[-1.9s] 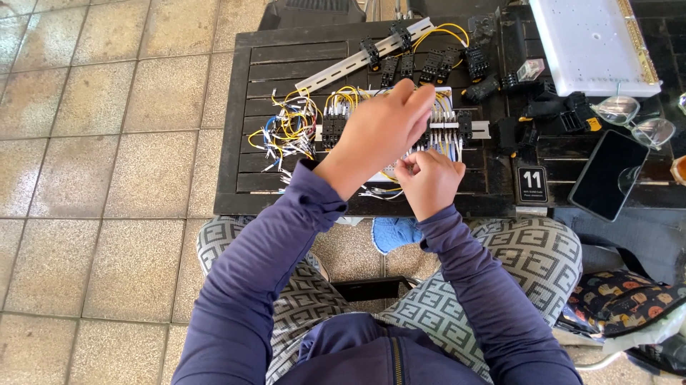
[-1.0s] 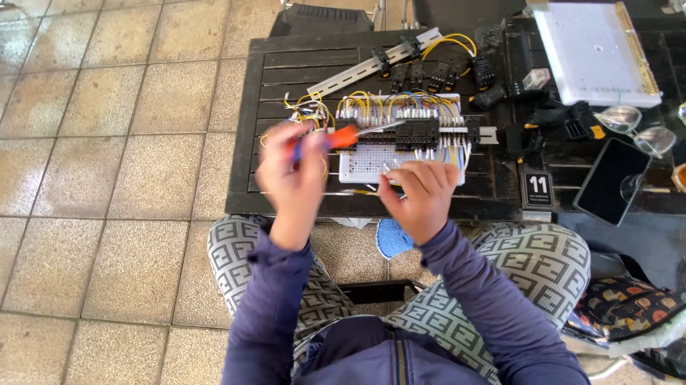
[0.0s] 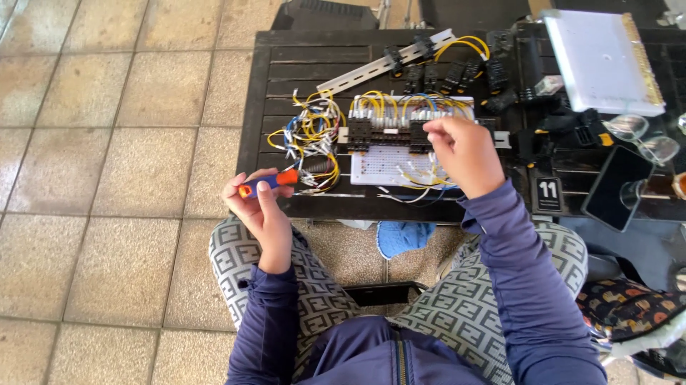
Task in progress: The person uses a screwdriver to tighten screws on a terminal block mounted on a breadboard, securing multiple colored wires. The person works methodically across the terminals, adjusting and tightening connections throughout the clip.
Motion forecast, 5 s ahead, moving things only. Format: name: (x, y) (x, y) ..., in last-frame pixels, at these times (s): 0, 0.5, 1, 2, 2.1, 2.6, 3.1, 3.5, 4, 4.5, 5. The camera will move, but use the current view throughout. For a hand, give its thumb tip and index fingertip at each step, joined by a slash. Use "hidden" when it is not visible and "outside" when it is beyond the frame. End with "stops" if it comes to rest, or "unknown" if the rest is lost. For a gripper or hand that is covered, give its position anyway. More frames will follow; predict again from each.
orange and blue screwdriver: (285, 179) (421, 135) (467, 115) hidden hidden (270, 163) (257, 181) (334, 163) (438, 123) (465, 125) (458, 103)
yellow wire with white ends: hidden (408, 189) (413, 190) (410, 201) (408, 205) (345, 207) hidden hidden hidden hidden hidden
left hand: (259, 184)/(244, 179) (424, 133)/(419, 108) (462, 118)/(493, 90) (478, 117)/(464, 102) (484, 120)/(484, 96) (216, 178)/(205, 158) (214, 192)/(213, 183) (316, 161)/(311, 154) (447, 118)/(447, 100) (475, 120)/(460, 114) (478, 104)/(471, 87)
right hand: (430, 138)/(425, 132) (427, 169)/(438, 169) (429, 168)/(438, 170) (431, 176)/(437, 185) (426, 178)/(436, 190) (358, 178)/(367, 191) (370, 131)/(369, 140) (424, 169)/(437, 165) (422, 172)/(433, 176) (431, 172)/(437, 179) (435, 177)/(440, 185)

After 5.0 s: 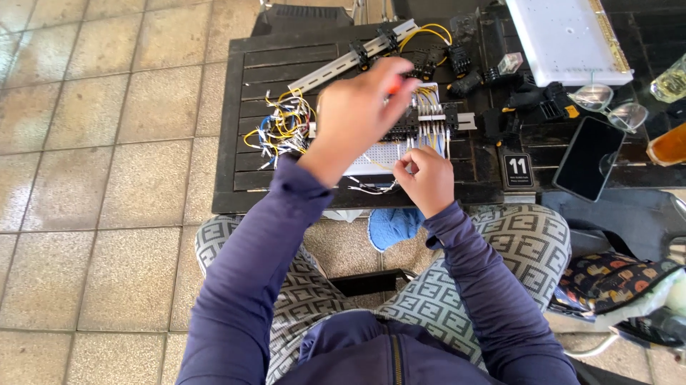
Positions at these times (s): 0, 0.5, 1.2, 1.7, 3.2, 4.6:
orange and blue screwdriver: (397, 86) (213, 176) (204, 172) (229, 153) hidden (361, 85)
left hand: (414, 84)/(407, 69) (170, 193)/(180, 191) (169, 191)/(177, 185) (202, 180)/(205, 172) (447, 116)/(478, 63) (355, 78)/(353, 52)
right hand: (403, 163)/(408, 170) (338, 158)/(345, 162) (299, 140)/(309, 142) (385, 110)/(392, 108) (407, 157)/(416, 167) (412, 149)/(420, 152)

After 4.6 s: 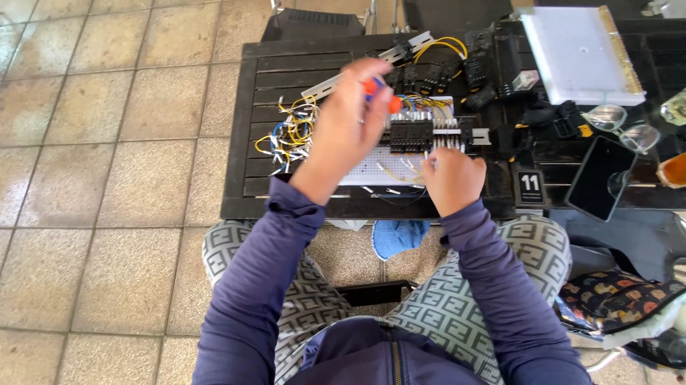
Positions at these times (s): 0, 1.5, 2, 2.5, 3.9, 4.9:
orange and blue screwdriver: (388, 101) hidden (451, 104) (240, 205) (311, 221) (428, 100)
left hand: (383, 94)/(382, 68) (461, 125)/(461, 111) (463, 117)/(458, 89) (210, 200)/(205, 200) (295, 193)/(296, 184) (442, 101)/(441, 77)
right hand: (425, 161)/(433, 164) (435, 162)/(434, 174) (404, 170)/(404, 171) (335, 185)/(333, 177) (443, 159)/(474, 138) (424, 159)/(430, 157)

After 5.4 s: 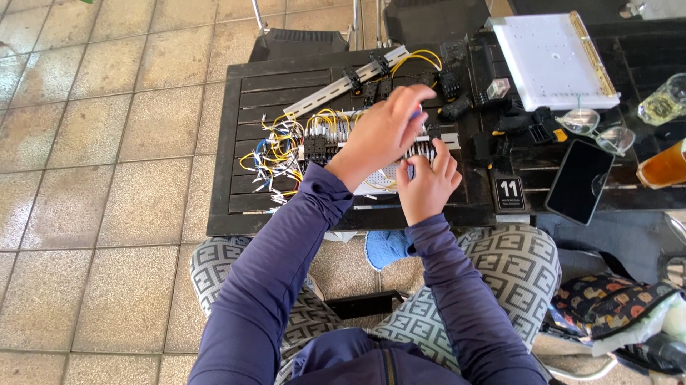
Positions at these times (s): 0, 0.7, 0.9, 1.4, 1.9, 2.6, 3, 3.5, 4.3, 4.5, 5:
orange and blue screwdriver: (415, 113) (392, 112) (384, 111) (191, 226) (245, 209) (403, 110) (422, 115) (419, 109) (407, 110) (404, 110) (395, 110)
left hand: (425, 114)/(433, 90) (421, 110)/(433, 78) (401, 114)/(396, 77) (161, 240)/(136, 244) (221, 207)/(194, 201) (413, 113)/(416, 83) (427, 116)/(441, 91) (422, 115)/(437, 88) (439, 110)/(447, 96) (442, 115)/(437, 90) (416, 108)/(409, 77)
right hand: (407, 163)/(412, 166) (411, 166)/(413, 171) (397, 164)/(401, 166) (281, 162)/(292, 165) (380, 140)/(385, 136) (416, 167)/(420, 166) (413, 165)/(419, 164) (413, 165)/(419, 163) (413, 165)/(418, 164) (414, 166)/(418, 164) (410, 167)/(413, 169)

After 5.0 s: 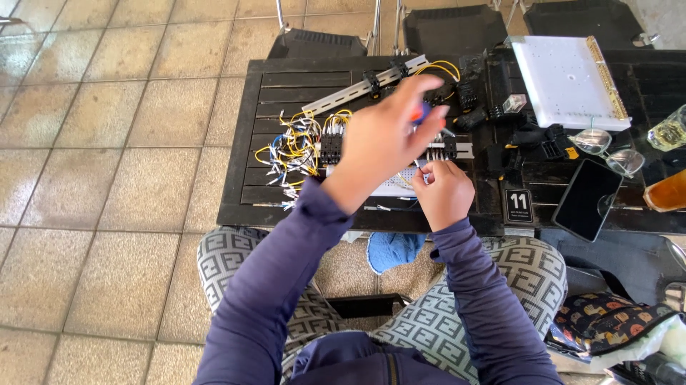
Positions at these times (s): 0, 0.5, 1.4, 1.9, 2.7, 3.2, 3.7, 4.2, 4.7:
orange and blue screwdriver: (422, 113) (227, 212) (242, 199) (397, 140) (440, 105) (436, 111) (431, 119) (230, 198) (262, 182)
yellow wire with white ends: hidden hidden hidden (412, 188) (411, 188) (411, 189) (408, 191) (327, 166) hidden
left hand: (443, 113)/(440, 82) (195, 223)/(196, 226) (222, 214)/(211, 212) (396, 132)/(390, 105) (448, 112)/(452, 78) (465, 123)/(469, 105) (440, 119)/(441, 91) (202, 208)/(201, 209) (241, 194)/(234, 184)
right hand: (422, 173)/(426, 175) (335, 161)/(337, 164) (350, 138)/(356, 140) (432, 175)/(434, 164) (422, 176)/(431, 183) (427, 171)/(433, 178) (420, 174)/(424, 180) (328, 170)/(333, 170) (412, 146)/(416, 150)

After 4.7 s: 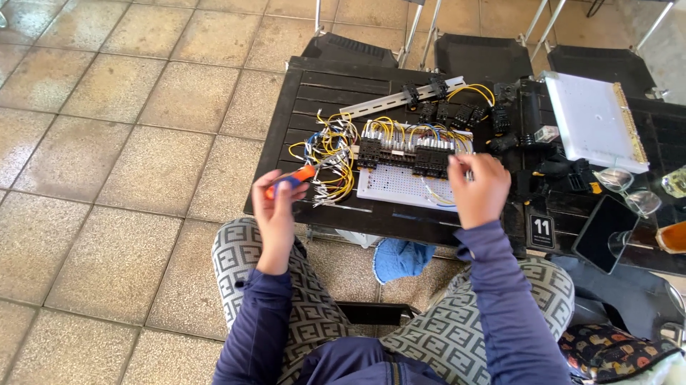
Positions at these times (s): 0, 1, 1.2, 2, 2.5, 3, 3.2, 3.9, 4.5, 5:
orange and blue screwdriver: (304, 174) hidden hidden hidden (513, 130) (512, 137) hidden hidden hidden hidden
left hand: (283, 183)/(276, 172) (511, 135)/(531, 111) (515, 144)/(539, 125) (522, 141)/(521, 125) (511, 137)/(529, 111) (508, 143)/(526, 121) (505, 145)/(524, 124) (517, 145)/(524, 131) (527, 147)/(533, 117) (525, 149)/(523, 135)
right hand: (452, 159)/(457, 164) (455, 192)/(467, 201) (461, 183)/(471, 189) (461, 187)/(468, 196) (466, 187)/(475, 188) (465, 184)/(474, 183) (466, 184)/(474, 182) (469, 183)/(474, 183) (474, 183)/(475, 187) (471, 187)/(473, 192)

